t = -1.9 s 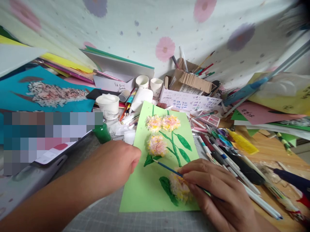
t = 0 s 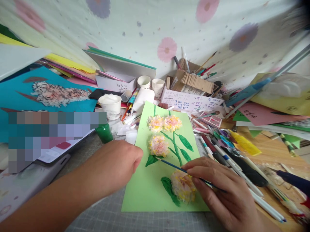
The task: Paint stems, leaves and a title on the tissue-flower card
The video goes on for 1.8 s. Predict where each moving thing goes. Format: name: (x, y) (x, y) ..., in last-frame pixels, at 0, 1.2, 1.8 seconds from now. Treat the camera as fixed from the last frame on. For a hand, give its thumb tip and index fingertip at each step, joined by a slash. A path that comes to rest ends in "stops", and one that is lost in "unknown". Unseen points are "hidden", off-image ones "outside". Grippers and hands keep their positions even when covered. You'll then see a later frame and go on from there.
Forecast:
thin blue paintbrush: (190, 173) (183, 174) (192, 168)
right hand: (198, 177)/(187, 178) (191, 177)/(180, 180) (194, 166)/(190, 170)

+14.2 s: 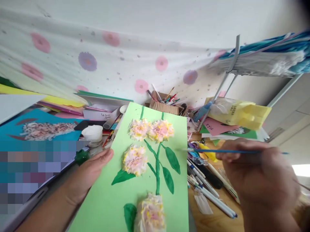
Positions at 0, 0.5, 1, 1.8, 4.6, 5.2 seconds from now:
thin blue paintbrush: (232, 151) (205, 171) (205, 177) (200, 174) (197, 172) (203, 179)
green card with tissue flowers: (144, 169) (148, 174) (149, 177) (150, 179) hidden (150, 180)
left hand: (120, 150)/(123, 143) (126, 155)/(128, 146) stops
right hand: (270, 147)/(241, 145) (218, 167)/(213, 168) (219, 170)/(218, 176) (212, 169)/(210, 173) (210, 169)/(205, 170) (214, 174)/(210, 179)

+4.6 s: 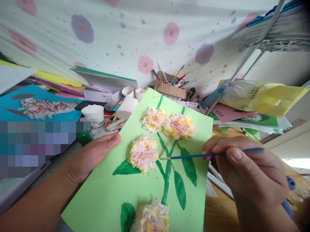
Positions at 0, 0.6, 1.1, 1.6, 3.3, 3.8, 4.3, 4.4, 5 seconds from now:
thin blue paintbrush: (211, 155) (219, 162) (221, 166) (218, 162) (222, 156) (229, 158) (219, 154) (222, 161) (220, 160)
right hand: (228, 151)/(222, 152) (234, 157)/(230, 162) (240, 157)/(231, 163) (236, 158)/(228, 161) (233, 155)/(220, 159) (239, 157)/(227, 161) (230, 157)/(217, 158) (234, 160)/(218, 163) (231, 159)/(215, 163)

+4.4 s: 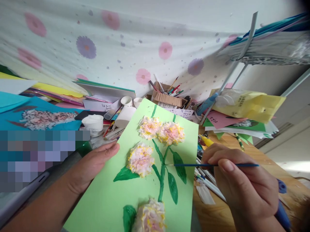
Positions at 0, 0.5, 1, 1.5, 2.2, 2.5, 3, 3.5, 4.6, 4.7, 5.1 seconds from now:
thin blue paintbrush: (212, 166) (210, 165) (209, 162) (208, 160) (208, 162) (207, 164) (205, 164) (201, 162) (198, 163) (197, 162) (194, 161)
green card with tissue flowers: (149, 168) (149, 169) (149, 169) (149, 170) (150, 172) stops
right hand: (222, 164)/(209, 168) (219, 164)/(207, 168) (217, 162)/(204, 163) (212, 160)/(201, 161) (211, 159)/(202, 163) (209, 162)/(202, 167) (206, 162)/(199, 166) (201, 163)/(197, 165) (197, 164)/(190, 166) (197, 163)/(189, 165) (196, 163)/(188, 165)

